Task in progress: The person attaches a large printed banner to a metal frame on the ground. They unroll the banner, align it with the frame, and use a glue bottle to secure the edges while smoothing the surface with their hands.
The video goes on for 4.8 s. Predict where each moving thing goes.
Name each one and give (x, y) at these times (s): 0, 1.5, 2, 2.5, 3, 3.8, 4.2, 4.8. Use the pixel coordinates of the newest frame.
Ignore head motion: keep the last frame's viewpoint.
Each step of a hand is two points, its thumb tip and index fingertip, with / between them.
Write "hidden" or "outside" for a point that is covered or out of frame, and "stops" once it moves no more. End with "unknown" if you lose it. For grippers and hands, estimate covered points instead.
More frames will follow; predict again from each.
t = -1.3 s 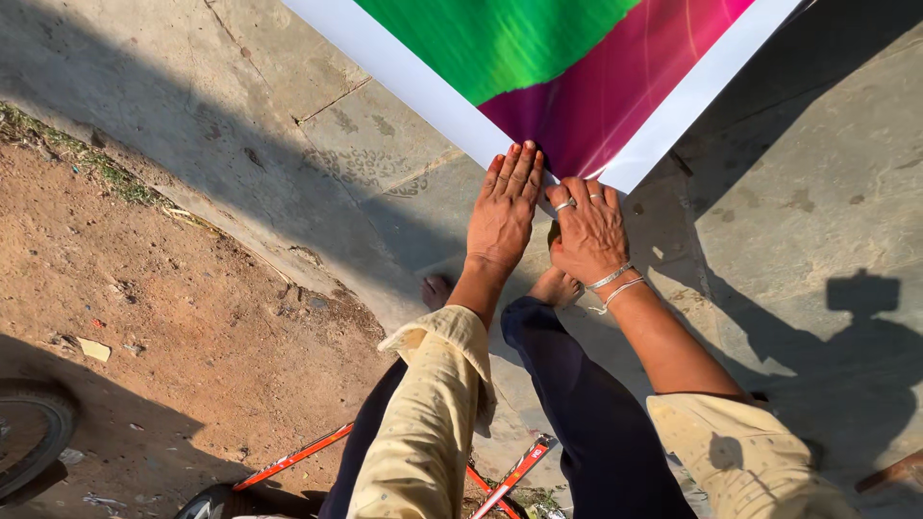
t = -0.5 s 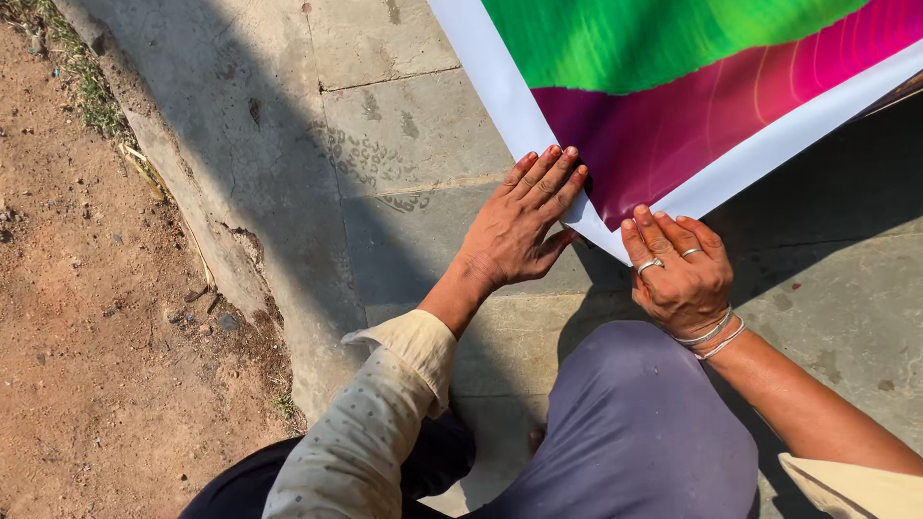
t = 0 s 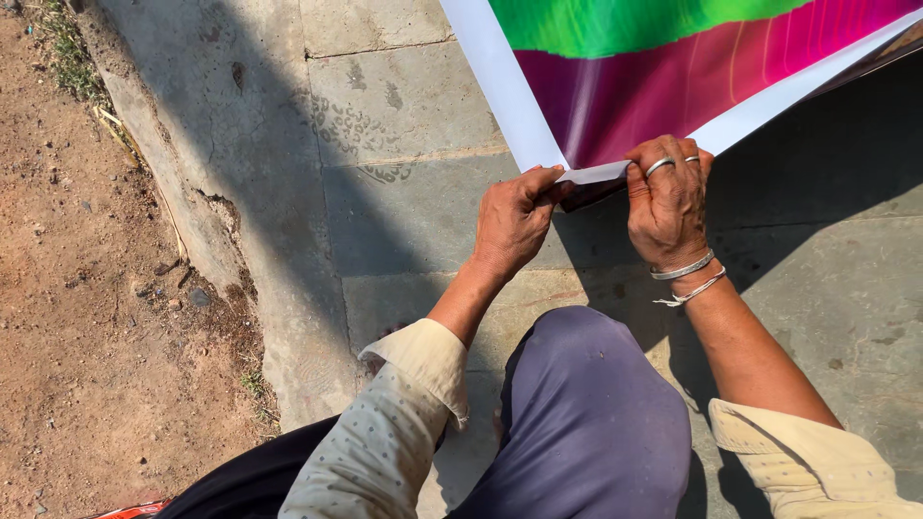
large printed banner: (635, 69) (623, 91) (615, 102) (610, 99) (606, 83) (609, 90) (597, 101) (596, 107)
small white glue bottle: hidden hidden hidden hidden hidden (656, 259) (629, 252) (645, 249)
left hand: (561, 191)/(562, 175) (560, 220)/(548, 212) (561, 218)/(548, 210) (563, 221)/(548, 215) stops
right hand: (629, 163)/(630, 159) (623, 230)/(619, 204) (612, 240)/(608, 217) (612, 254)/(586, 243) (670, 434)/(594, 403) (643, 262)/(660, 247) (614, 258)/(629, 240) (628, 252)/(647, 235)

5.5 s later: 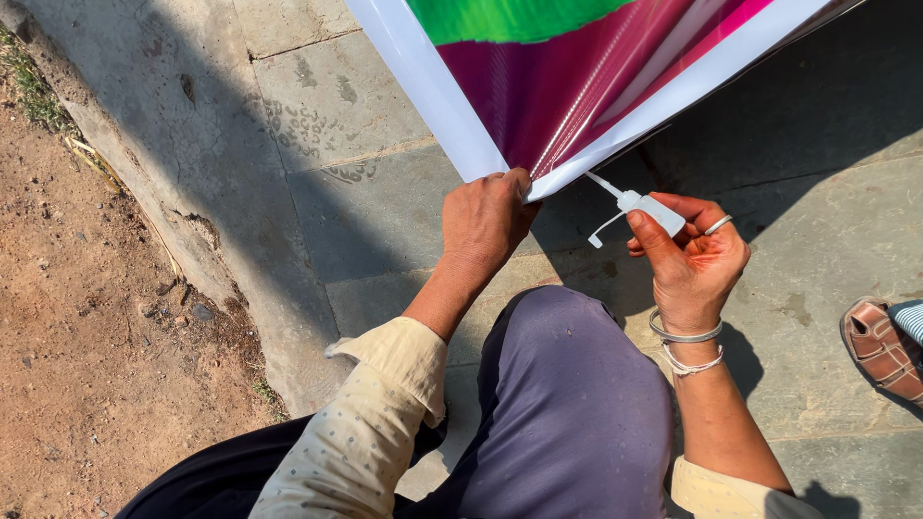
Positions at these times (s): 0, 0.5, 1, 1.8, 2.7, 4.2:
large printed banner: (562, 69) (566, 56) (573, 61) (591, 75) (587, 69) outside
left hand: (536, 204)/(520, 195) (535, 203)/(518, 197) (535, 195)/(518, 196) (532, 212)/(522, 227) (542, 190)/(509, 218) (600, 162)/(571, 100)
right hand: (637, 214)/(657, 200) outside/(630, 466) (576, 205)/(554, 162) (564, 193)/(571, 205) (554, 213)/(565, 219) (536, 219)/(536, 214)

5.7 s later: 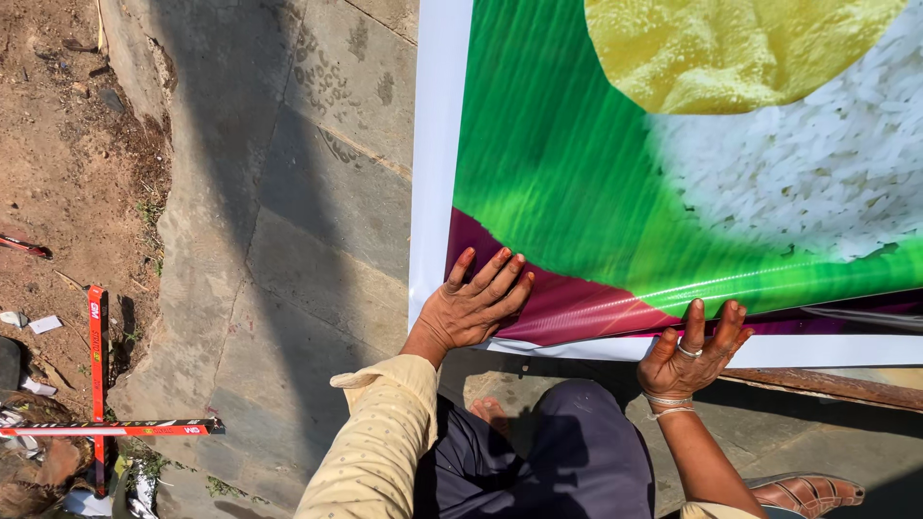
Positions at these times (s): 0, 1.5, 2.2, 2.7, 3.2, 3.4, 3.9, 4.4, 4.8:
large printed banner: (678, 173) (646, 220) (638, 230) (666, 210) (769, 134) (813, 106) (845, 91) (817, 95) (810, 110)
left hand: (519, 302)/(536, 272) (494, 258)/(495, 222) (478, 243)/(453, 203) (496, 257)/(483, 213) (494, 255)/(486, 211) (492, 251)/(485, 209) (507, 269)/(517, 229) (492, 257)/(514, 222) (497, 255)/(515, 222)
right hand: (672, 310)/(708, 272) (669, 301)/(692, 265) (671, 301)/(693, 262) (667, 301)/(687, 265) (662, 296)/(683, 264) (660, 294)/(682, 263) (662, 289)/(680, 259) (663, 286)/(682, 254) (661, 284)/(682, 250)

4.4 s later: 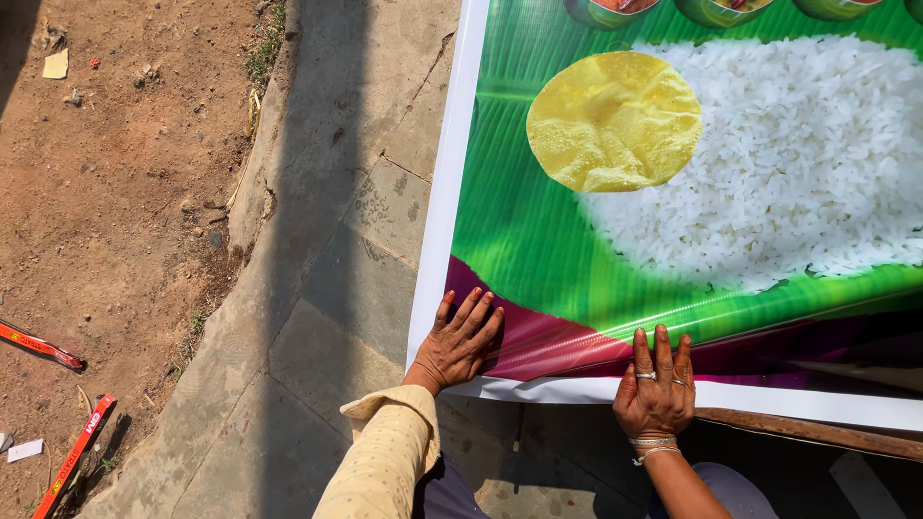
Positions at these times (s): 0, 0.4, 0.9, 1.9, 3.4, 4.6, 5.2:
large printed banner: (685, 202) (684, 210) (694, 204) (653, 245) (779, 289) outside outside
left hand: (484, 346)/(501, 308) (488, 341)/(502, 306) (484, 338)/(497, 301) (480, 377)/(456, 323) (692, 456)/(660, 405) outside outside
right hand: (634, 365)/(639, 328) (633, 366)/(639, 326) (633, 362)/(638, 324) (631, 351)/(638, 313) outside outside outside

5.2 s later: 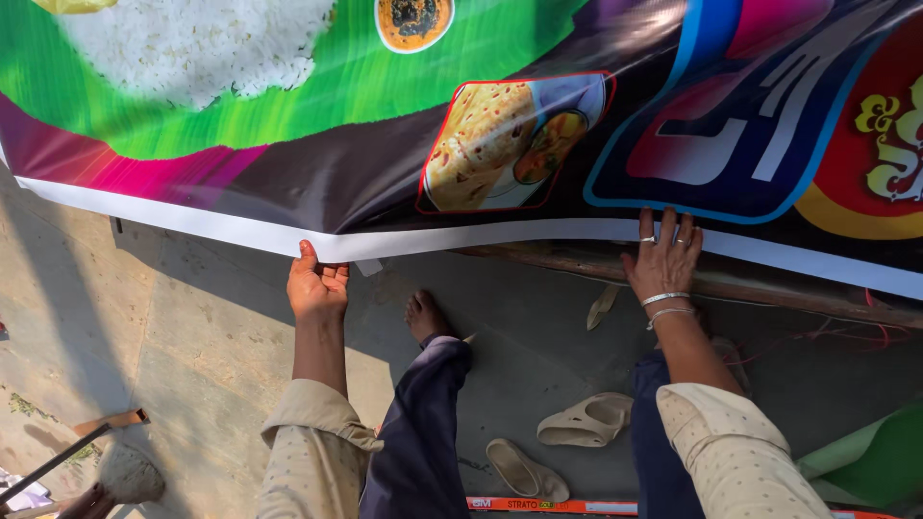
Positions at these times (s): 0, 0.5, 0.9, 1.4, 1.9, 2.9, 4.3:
large printed banner: (490, 123) (594, 113) (639, 119) (726, 136) (773, 164) (828, 148) (836, 0)
left hand: (293, 224)/(309, 224) (432, 183)/(433, 174) (407, 256)/(423, 245) (740, 311)/(725, 313) (729, 301)/(709, 299) (822, 303)/(806, 311) (854, 172)/(838, 173)
right hand: (617, 248)/(640, 188) (625, 246)/(650, 179) (751, 278)/(757, 268) (825, 336)/(833, 317) outside outside outside

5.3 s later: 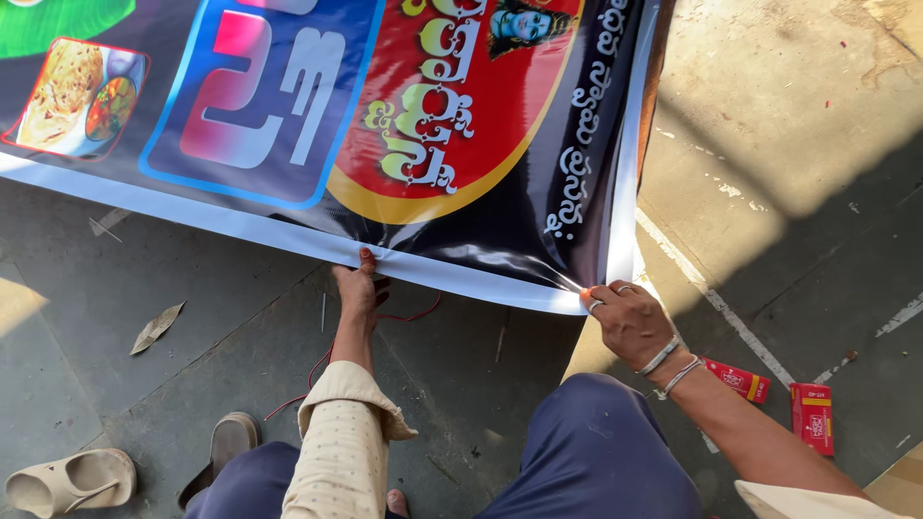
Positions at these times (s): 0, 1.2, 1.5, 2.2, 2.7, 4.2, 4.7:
large printed banner: (361, 130) (398, 176) (388, 161) (378, 158) (401, 173) (439, 184) (434, 204)
left hand: (369, 234)/(359, 246) (548, 302)/(560, 291) (554, 300)/(559, 291) (551, 310)/(554, 306) (547, 315)/(552, 312) (573, 289)/(545, 317) (560, 286)/(545, 320)
right hand: (592, 303)/(581, 297) (605, 297)/(583, 282) (586, 295)/(572, 280) (571, 294)/(579, 303) (569, 332)/(587, 295) unknown

